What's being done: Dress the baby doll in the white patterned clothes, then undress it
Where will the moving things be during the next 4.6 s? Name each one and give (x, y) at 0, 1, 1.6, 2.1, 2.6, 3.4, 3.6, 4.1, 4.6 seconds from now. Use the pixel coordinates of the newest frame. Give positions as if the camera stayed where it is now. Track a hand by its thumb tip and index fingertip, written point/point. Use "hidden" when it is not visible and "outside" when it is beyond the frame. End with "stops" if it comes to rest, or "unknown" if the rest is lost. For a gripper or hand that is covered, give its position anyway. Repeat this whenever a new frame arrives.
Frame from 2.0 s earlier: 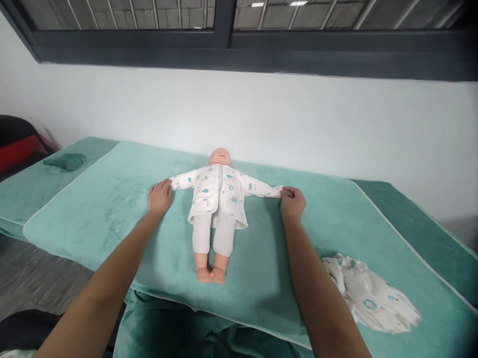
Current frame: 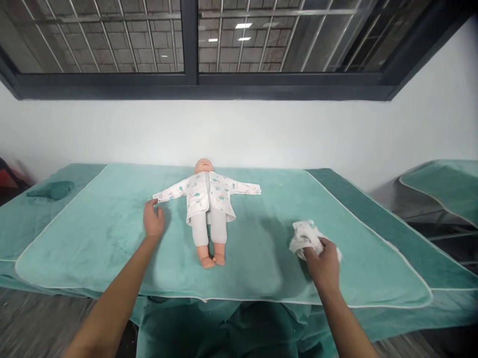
white patterned baby pants: (311, 242) (181, 209) (191, 203) (191, 211) (180, 228) (178, 236) (189, 235) (195, 243) (220, 274)
left hand: (159, 207)/(159, 199) (157, 193)/(165, 197) (183, 208)/(162, 178) (173, 202)/(172, 199) (172, 202)/(169, 205) (172, 207)/(184, 204) (184, 230)/(190, 217) (194, 232)/(199, 219) (220, 265)/(227, 254)
right hand: (302, 243)/(309, 236) (231, 205)/(228, 193) (211, 206)/(199, 190) (191, 200)/(200, 200) (171, 217)/(183, 215) (174, 213)/(174, 216) (184, 189)/(180, 198) (197, 216)/(193, 218) (228, 257)/(224, 251)

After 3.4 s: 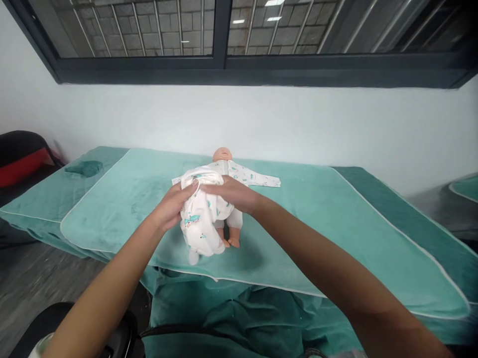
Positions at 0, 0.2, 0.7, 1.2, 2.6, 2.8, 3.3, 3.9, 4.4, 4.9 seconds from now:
white patterned baby pants: (202, 212) (212, 212) (217, 221) (235, 254) (232, 222) (228, 220) (227, 221) (223, 223) (229, 227) (230, 224)
left hand: (200, 183)/(208, 183) (210, 204)/(213, 195) (219, 208)/(221, 199) (237, 245)/(243, 237) (233, 200)/(239, 196) (230, 197)/(236, 192) (233, 200)/(233, 196) (228, 190)/(227, 192) (231, 206)/(230, 203) (228, 209)/(227, 207)
right hand: (202, 188)/(200, 193) (212, 167)/(206, 177) (222, 195)/(215, 197) (244, 240)/(240, 234) unknown

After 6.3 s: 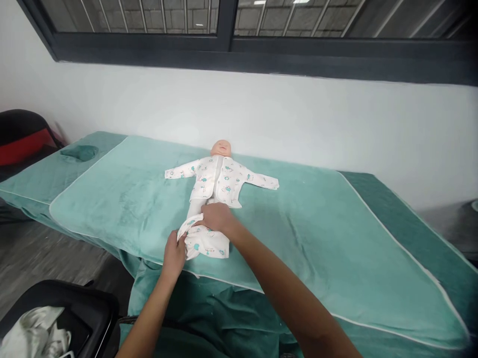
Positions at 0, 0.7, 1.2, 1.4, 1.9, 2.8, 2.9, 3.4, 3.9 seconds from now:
white patterned baby pants: (204, 239) (205, 232) (206, 230) (206, 232) (208, 230) (202, 237) (202, 235) (202, 227) (205, 222)
left hand: (186, 235)/(185, 240) (188, 209)/(189, 214) (194, 200)/(193, 205) (191, 211)/(192, 209) (197, 226)/(195, 209) (186, 213)/(182, 215) (190, 226)/(189, 230) (182, 206)/(182, 217) (187, 205)/(187, 212)
right hand: (194, 224)/(205, 216) (200, 217)/(205, 219) (207, 224)/(206, 220) (206, 219)/(206, 219) (208, 212)/(211, 215) (204, 227)/(207, 223) (204, 222)/(206, 221) (206, 211)/(206, 213) (212, 207)/(210, 208)

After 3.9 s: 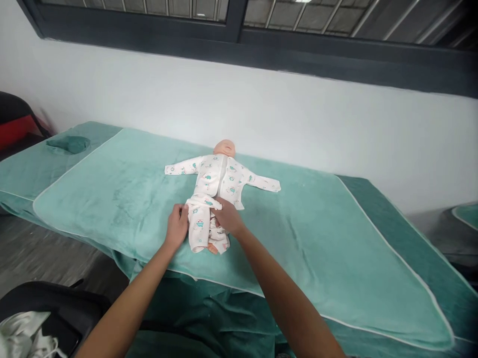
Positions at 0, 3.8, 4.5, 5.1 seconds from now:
left hand: (187, 206)/(187, 212) (188, 216)/(190, 220) (189, 215)/(190, 220) (181, 207)/(182, 205)
right hand: (213, 208)/(211, 209) (204, 323)/(188, 314) (194, 280)/(192, 283) (236, 235)/(231, 227)

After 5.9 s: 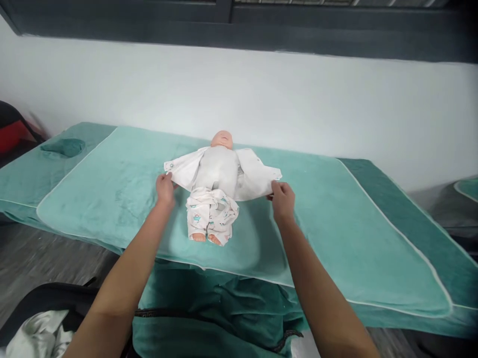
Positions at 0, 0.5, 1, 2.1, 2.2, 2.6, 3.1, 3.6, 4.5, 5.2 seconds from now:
white patterned baby pants: (211, 214) (208, 221) (212, 225) (214, 209) (213, 210) (213, 211) (214, 208) (213, 207) (214, 205) (215, 203)
left hand: (171, 175)/(171, 177) (197, 203)/(199, 201) (201, 221)/(197, 222) (201, 173)/(201, 175) (201, 177)/(201, 175) (199, 184)/(200, 180) (201, 170)/(197, 174) (200, 167)/(198, 169) (198, 157)/(196, 159) (204, 156)/(200, 161)
right hand: (275, 182)/(272, 189) (223, 208)/(225, 209) (231, 211)/(235, 216) (236, 174)/(239, 180) (236, 181)/(237, 183) (235, 186)/(237, 185) (235, 176)/(241, 175) (236, 172)/(237, 172) (232, 158)/(233, 162) (229, 155)/(227, 159)

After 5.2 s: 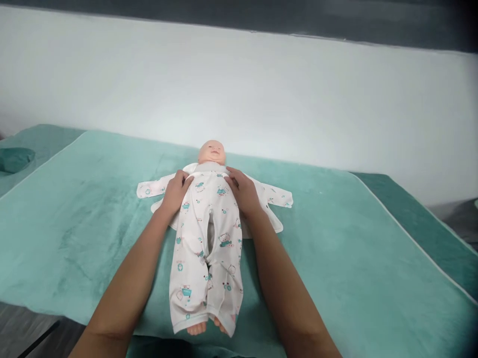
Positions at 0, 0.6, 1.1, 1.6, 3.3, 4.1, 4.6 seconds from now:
white patterned baby pants: (207, 247) (212, 234) (210, 230) (211, 231) (213, 237) (216, 233) (215, 233)
left hand: (192, 177)/(187, 182) (188, 173)/(189, 173) (184, 196)/(188, 193) (188, 207)/(192, 195) (197, 212)/(199, 201) (199, 205)/(197, 188) (201, 203)/(199, 189)
right hand: (227, 177)/(224, 180) (227, 169)/(233, 173) (236, 183)/(233, 182) unknown

